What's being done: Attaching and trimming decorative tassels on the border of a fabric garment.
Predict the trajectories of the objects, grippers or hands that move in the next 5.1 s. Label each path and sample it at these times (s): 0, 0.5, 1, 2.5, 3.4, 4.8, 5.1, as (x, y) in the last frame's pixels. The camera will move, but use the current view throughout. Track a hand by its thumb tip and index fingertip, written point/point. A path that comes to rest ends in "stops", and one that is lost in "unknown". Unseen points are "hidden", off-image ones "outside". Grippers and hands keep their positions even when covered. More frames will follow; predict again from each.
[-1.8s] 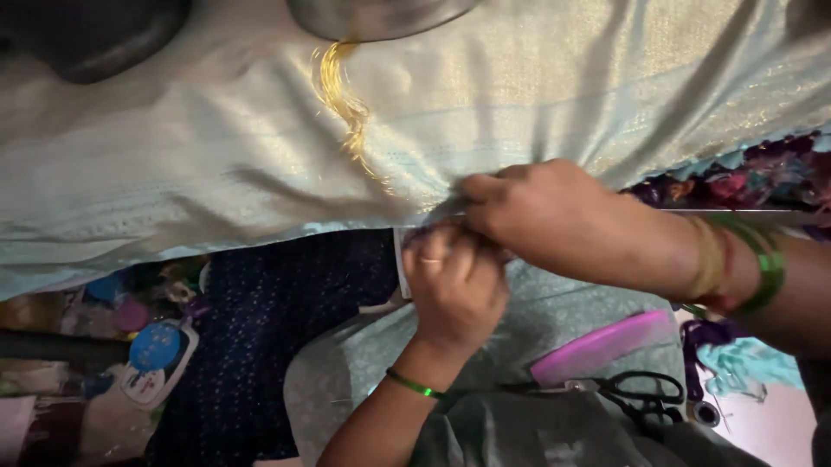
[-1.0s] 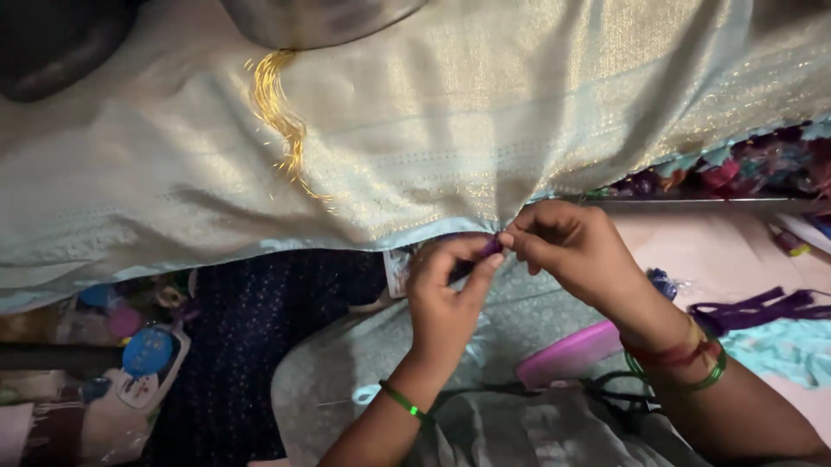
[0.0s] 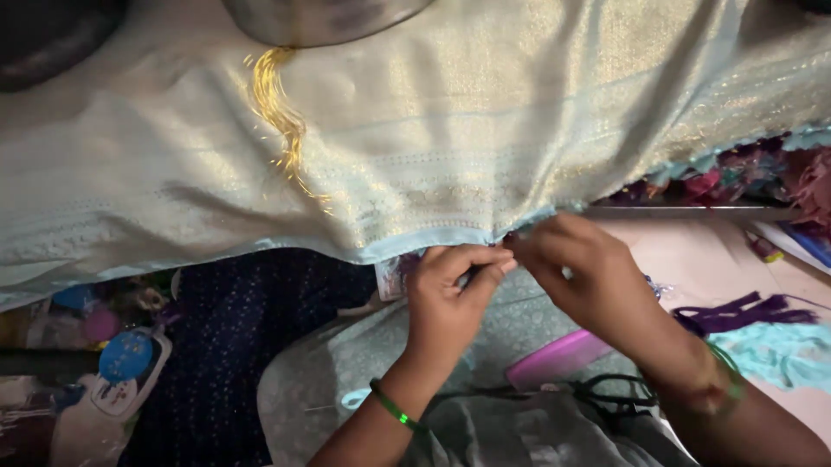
purple thread bundle: (500, 249) (497, 265) (493, 272) (497, 273) (498, 280) (470, 265) (496, 280)
left hand: (507, 268)/(504, 258) (492, 260)/(490, 257) (492, 268)/(492, 266) (473, 260)/(478, 245) (489, 245)/(479, 251) (500, 261)/(498, 257) (493, 260)/(488, 258)
right hand: (525, 263)/(519, 251) (516, 256)/(502, 226) (516, 260)/(512, 243) (528, 248)/(525, 237) (553, 252)/(523, 236) (521, 261)/(516, 244) (536, 258)/(532, 250)

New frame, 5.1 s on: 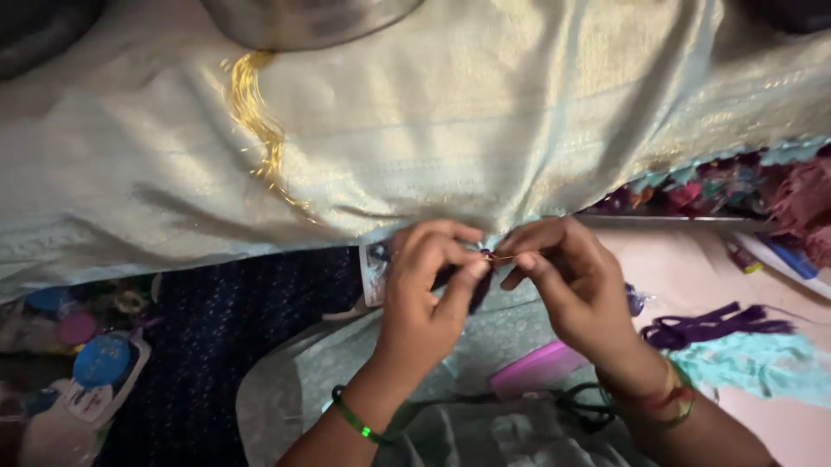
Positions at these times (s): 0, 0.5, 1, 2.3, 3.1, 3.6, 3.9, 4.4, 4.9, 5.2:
black-handled scissors: (552, 401) (552, 401) hidden (566, 317) (629, 280) (595, 246) (604, 244) (620, 240) (568, 237) (563, 250)
purple thread bundle: (480, 285) (487, 288) (469, 277) (471, 261) (460, 262) (469, 275) (460, 273) (476, 269) (478, 268) (476, 285)
left hand: (478, 265)/(473, 263) (465, 258)/(460, 260) (471, 261)/(470, 259) (456, 261)/(451, 262) (477, 230)/(479, 227) (472, 242)/(479, 235) (474, 243)/(468, 222) (480, 234)/(494, 230) (480, 242)/(497, 244) (482, 247)/(494, 249)
right hand: (521, 264)/(517, 255) (523, 263)/(526, 259) (538, 373)/(528, 358) (617, 402)/(633, 380) (673, 350)/(674, 307) (659, 323)/(653, 257) unknown

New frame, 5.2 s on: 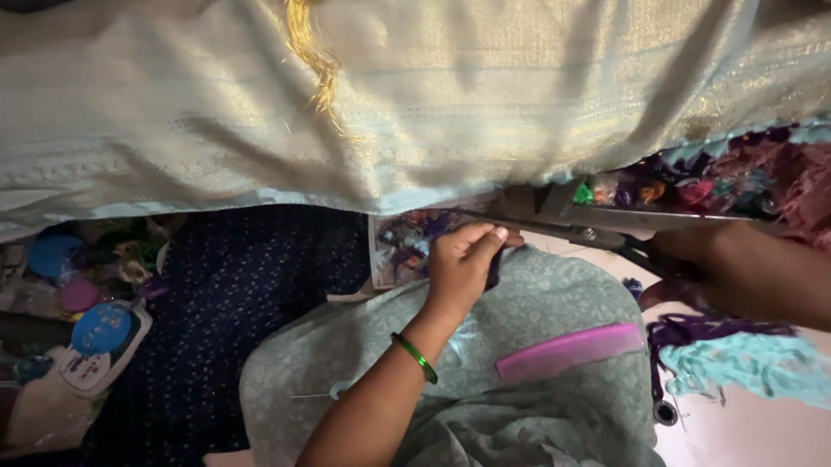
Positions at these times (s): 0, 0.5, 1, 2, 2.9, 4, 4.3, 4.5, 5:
black-handled scissors: (587, 235) (592, 345) (586, 340) (568, 322) (568, 322) (597, 358) (606, 314) (609, 305) (636, 285)
purple thread bundle: (493, 269) (474, 250) (478, 263) (627, 233) (709, 282) (619, 286) stops
light blue and gold saree: (452, 97) (452, 97) (452, 97) (475, 107) (472, 116) (466, 119) (460, 117) (456, 114) (463, 117)
left hand: (502, 230)/(513, 233) (478, 253)/(491, 256) (450, 244)/(473, 247) (511, 216)/(535, 229) (540, 221)/(551, 218) (502, 200)/(515, 218) (512, 221)/(508, 232) (514, 225)/(517, 229) (512, 228)/(514, 236)
right hand: (657, 298)/(664, 274) (630, 391)/(633, 384) (480, 330)/(471, 305) (631, 244)/(637, 217) (739, 279)/(733, 261) (649, 417)/(629, 390) (657, 402)/(658, 368) (668, 395)/(665, 356) (675, 375)/(677, 349)

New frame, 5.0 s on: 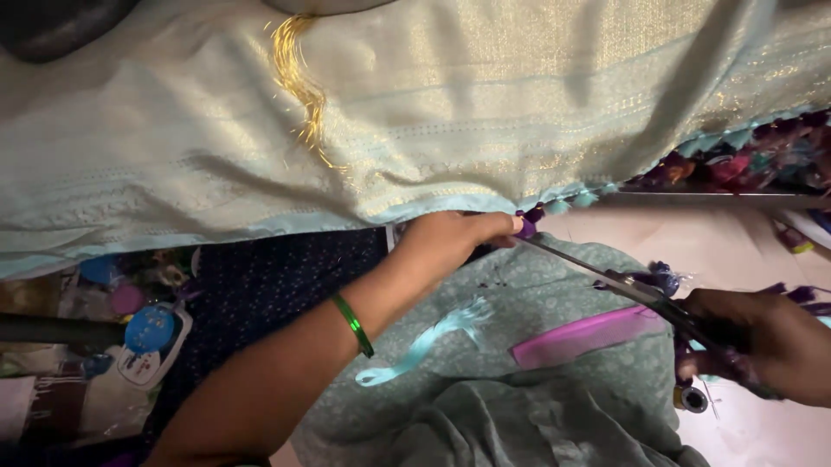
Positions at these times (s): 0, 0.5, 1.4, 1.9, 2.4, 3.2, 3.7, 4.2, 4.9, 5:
black-handled scissors: (630, 284) (623, 275) (615, 301) (625, 298) (637, 292) (642, 283) (641, 286) (638, 281) (635, 288) (634, 288)
light blue and gold saree: (448, 119) (445, 120) (442, 124) (434, 124) (439, 124) (437, 121) (439, 126) (432, 126) stops
left hand: (511, 226)/(515, 233) (516, 223)/(517, 225) (509, 205)/(519, 214) (535, 229)/(506, 243) (538, 231)/(527, 242) (529, 224)/(518, 241) (524, 227)/(518, 236) (523, 224)/(517, 223) (518, 219)/(516, 222) (516, 220)/(513, 225)
right hand: (691, 369)/(693, 342) (674, 366)/(684, 338) (671, 386)/(681, 356) (682, 390)/(684, 354) (683, 382)/(695, 347) (699, 378)/(698, 322) (692, 382)/(699, 334) (696, 374)/(696, 316) (687, 376)/(691, 330) (693, 376)/(693, 325)

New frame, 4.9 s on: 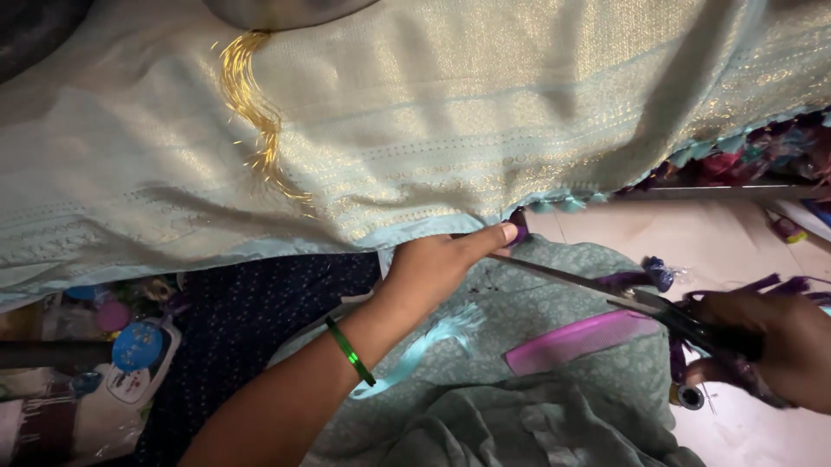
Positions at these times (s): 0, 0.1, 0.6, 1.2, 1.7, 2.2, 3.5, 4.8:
black-handled scissors: (631, 294) (630, 295) (635, 299) (646, 292) (643, 292) (600, 336) (567, 348) (567, 348)
purple thread bundle: (623, 278) (623, 278) (623, 278) (623, 278) (623, 278) (623, 278) (597, 281) (383, 269)
light blue and gold saree: (413, 136) (410, 137) (413, 135) (423, 135) (420, 137) (414, 138) (430, 141) (430, 141)
left hand: (508, 232)/(506, 233) (507, 233)/(504, 235) (510, 234)/(507, 234) (516, 241)/(506, 242) (513, 238)/(510, 245) (502, 233)/(505, 229) (462, 262)/(473, 260) (349, 265)/(358, 259)
right hand: (688, 380)/(690, 332) (693, 380)/(691, 326) (697, 384)/(698, 329) (701, 382)/(704, 330) (700, 384)/(702, 332) (660, 396)/(661, 368) (608, 293)/(596, 285) (590, 327)/(576, 307)

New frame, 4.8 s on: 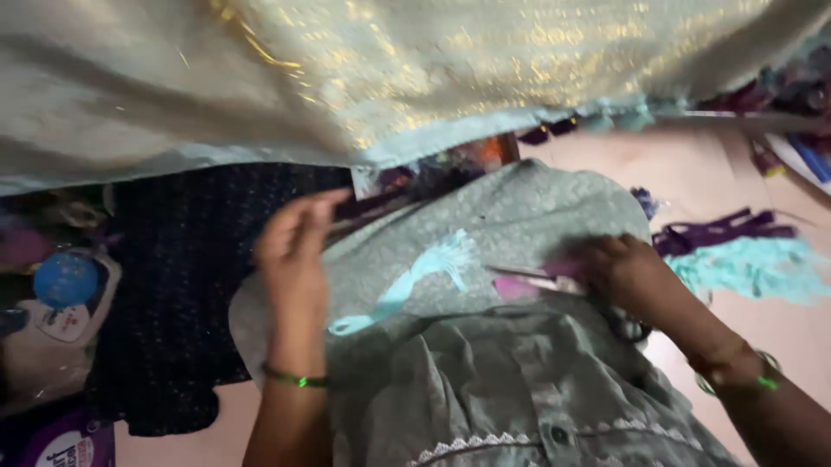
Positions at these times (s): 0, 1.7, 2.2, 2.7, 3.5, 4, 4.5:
pink comb: (543, 276) (543, 276) (543, 276) (625, 256) (645, 226) stops
purple thread bundle: (374, 208) (463, 204) (723, 220) (799, 225) (580, 144) (576, 164) (542, 157)
light blue and gold saree: (428, 62) (428, 62) (428, 62) (428, 62) (409, 48) (444, 33) (441, 27)
left hand: (329, 207)/(339, 201) (504, 252)/(499, 240) (496, 231)/(486, 233) (560, 248)/(576, 240) (471, 155)/(468, 134) (506, 189)/(512, 167) (502, 189)/(504, 168)
right hand: (586, 278)/(573, 258) (518, 245)/(502, 234) unknown

